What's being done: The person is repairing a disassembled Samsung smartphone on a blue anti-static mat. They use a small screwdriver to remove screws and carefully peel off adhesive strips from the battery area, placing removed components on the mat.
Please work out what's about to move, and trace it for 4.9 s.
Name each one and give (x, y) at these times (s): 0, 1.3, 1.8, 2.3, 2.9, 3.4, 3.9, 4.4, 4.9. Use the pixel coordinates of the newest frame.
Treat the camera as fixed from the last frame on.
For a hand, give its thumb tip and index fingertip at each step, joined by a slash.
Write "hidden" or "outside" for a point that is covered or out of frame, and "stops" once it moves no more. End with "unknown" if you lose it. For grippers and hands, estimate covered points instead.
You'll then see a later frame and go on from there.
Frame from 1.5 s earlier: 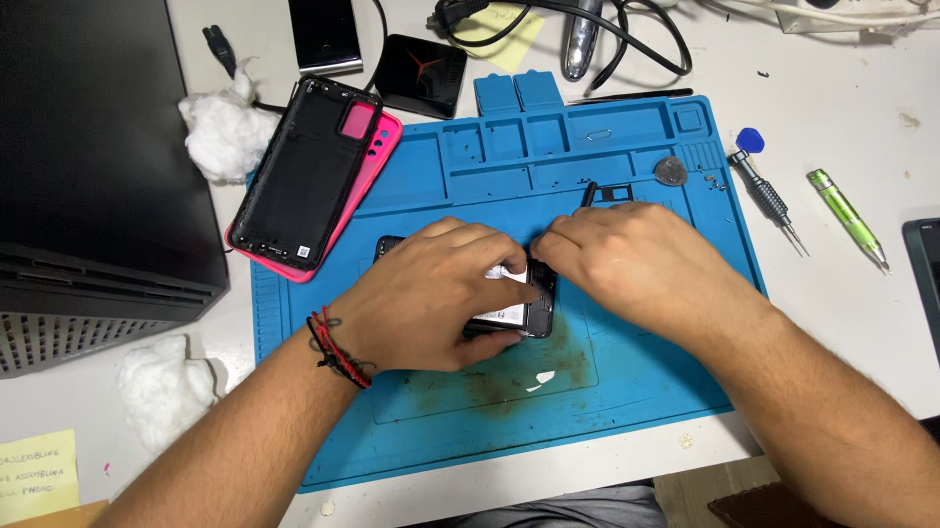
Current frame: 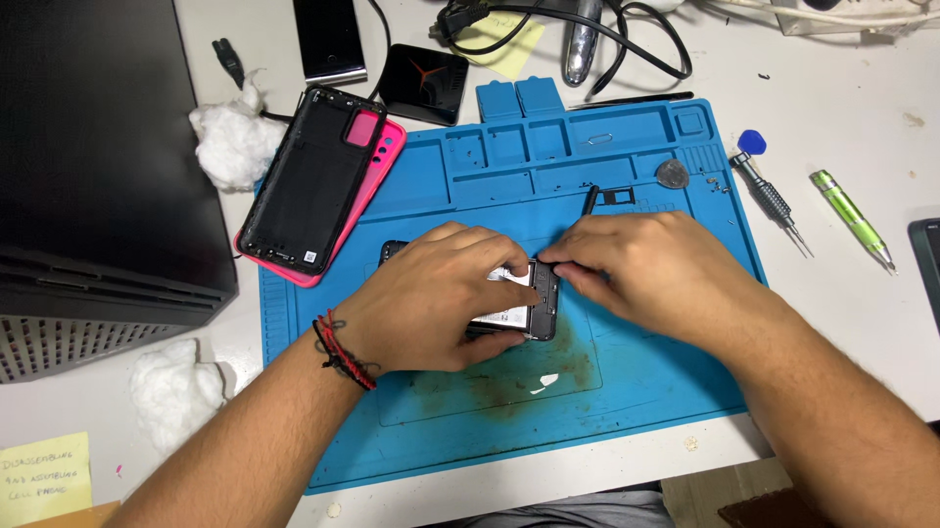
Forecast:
small black screwdriver: (587, 205) (572, 225) (559, 248) (546, 245) (544, 246) (544, 247) (543, 247) (542, 241) (541, 248)
left hand: (517, 343)/(533, 307) (523, 291)/(518, 272) (548, 267)/(535, 267) (540, 267)/(534, 265) (539, 269)/(533, 273) (538, 270)/(538, 272) (545, 270)/(539, 270) (545, 279)/(539, 246) (541, 268)/(537, 271)
right hand: (564, 273)/(545, 261) (595, 217)/(584, 203) (562, 261)/(551, 233) (547, 255)/(552, 226) (544, 260)/(549, 229) (551, 260)/(562, 240) (544, 264)/(560, 249) (540, 263)/(570, 233) (542, 259)/(557, 240)

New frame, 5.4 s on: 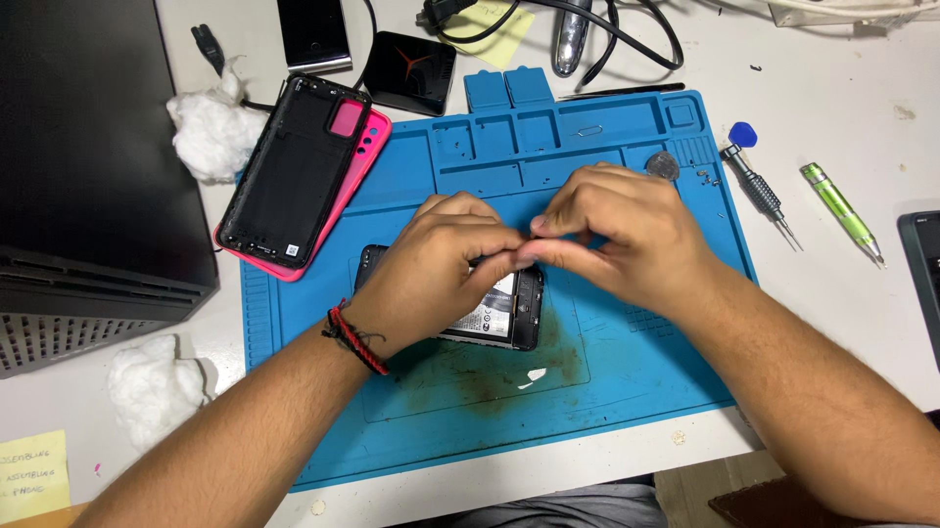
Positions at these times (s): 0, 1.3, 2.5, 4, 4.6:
small black screwdriver: (529, 242) (524, 248) (577, 252) stops
left hand: (528, 262)/(522, 268) (511, 265)/(517, 274) (534, 295)/(535, 278) (536, 340)/(545, 252) (520, 354)/(537, 246)
right hand: (520, 264)/(554, 236) (513, 269)/(549, 256) (595, 195)/(595, 181) (598, 179)/(575, 170) (579, 182)/(575, 173)

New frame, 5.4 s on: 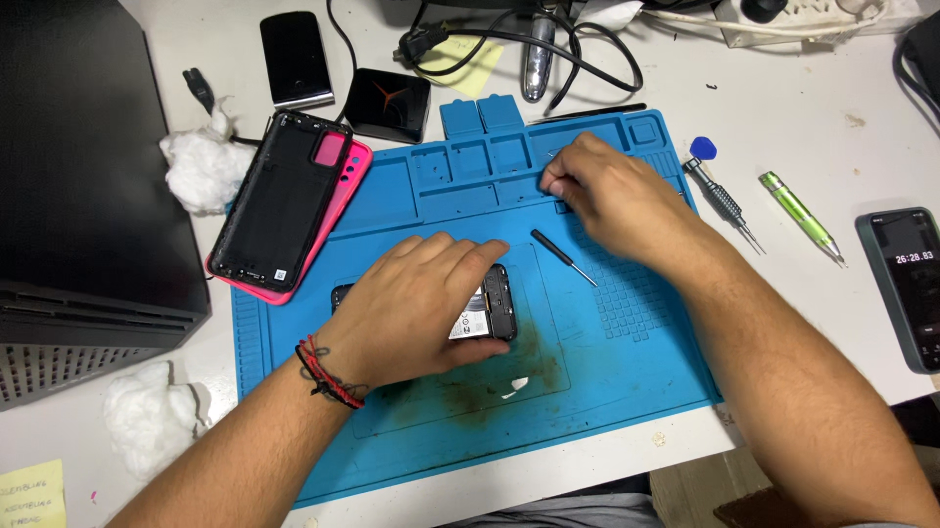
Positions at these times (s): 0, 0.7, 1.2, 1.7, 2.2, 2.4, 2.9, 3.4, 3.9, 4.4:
right hand: (558, 185)/(549, 188) (562, 196)/(557, 192) (564, 197)/(558, 194) (565, 202)/(553, 196) (559, 197)/(552, 181) (563, 196)/(555, 183) (526, 222)/(532, 220) (546, 218)/(532, 212) (601, 215)/(593, 212) (571, 198)/(567, 198)

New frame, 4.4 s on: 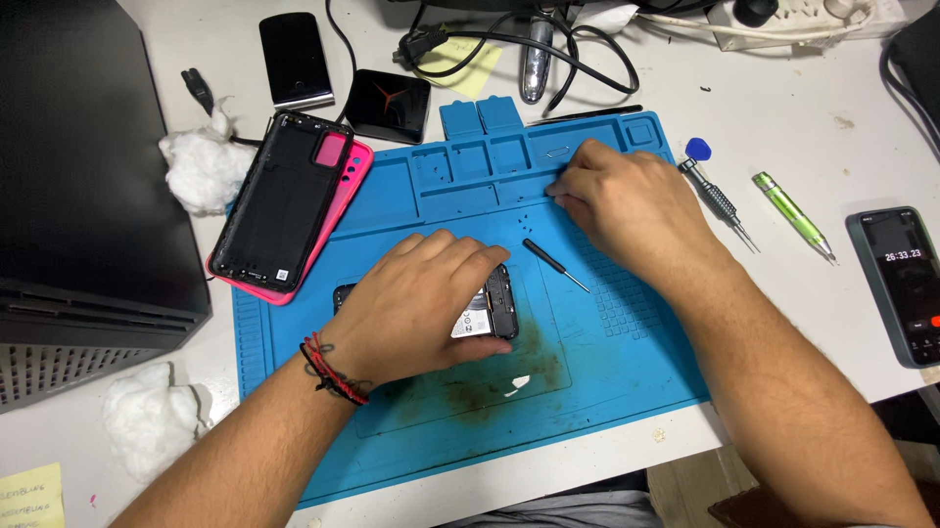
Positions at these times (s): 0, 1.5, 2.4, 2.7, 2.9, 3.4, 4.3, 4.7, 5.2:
right hand: (571, 197)/(566, 198) (551, 220)/(541, 199) (558, 201)/(554, 200) (547, 210)/(537, 210) (541, 193)/(531, 191) (532, 202)/(527, 199) (549, 205)/(546, 194) (547, 209)/(549, 212) (554, 189)/(552, 194)

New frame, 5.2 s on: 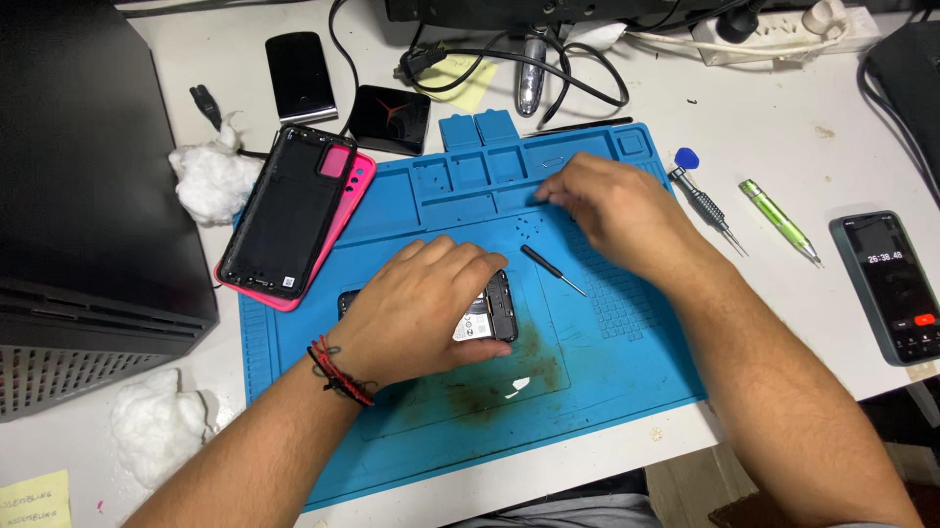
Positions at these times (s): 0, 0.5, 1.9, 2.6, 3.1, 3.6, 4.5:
small black screwdriver: (551, 270) (551, 270) (551, 270) hidden hidden hidden (540, 236)
left hand: (494, 351)/(501, 262) (496, 351)/(501, 262) (498, 313)/(492, 253) (484, 328)/(484, 248) (489, 333)/(484, 252) (490, 328)/(482, 250) (479, 292)/(479, 252)
right hand: (551, 197)/(549, 202) (536, 214)/(521, 208) (550, 221)/(545, 215) (523, 272)/(529, 269) (510, 273)/(516, 273) (521, 275)/(515, 275) (540, 247)/(537, 238)

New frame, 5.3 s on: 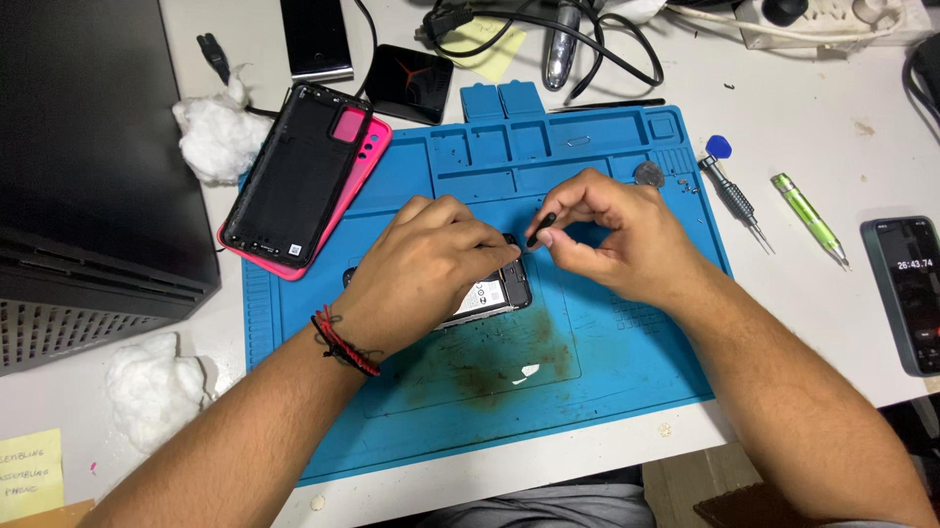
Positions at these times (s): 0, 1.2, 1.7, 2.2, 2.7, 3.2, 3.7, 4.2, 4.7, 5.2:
small black screwdriver: (538, 233) (523, 243) (526, 240) (525, 240) (523, 241) (526, 238) (524, 235) (535, 230) (590, 175) (596, 179)
left hand: (490, 262)/(504, 263) (488, 260)/(485, 261) (489, 259)/(484, 260) (488, 262)/(485, 260) (488, 262)/(483, 263) (488, 261)/(483, 265) (489, 261)/(481, 265) (498, 320)/(495, 251) (491, 334)/(480, 238) (478, 257)/(490, 265)
right hand: (539, 235)/(540, 219) (530, 240)/(532, 234) (527, 235)/(521, 197) (527, 238)/(536, 228) (522, 241)/(534, 233) (519, 233)/(536, 222) (528, 237)/(533, 220) (519, 237)/(540, 218) (578, 168)/(610, 156) (579, 171)/(616, 161)

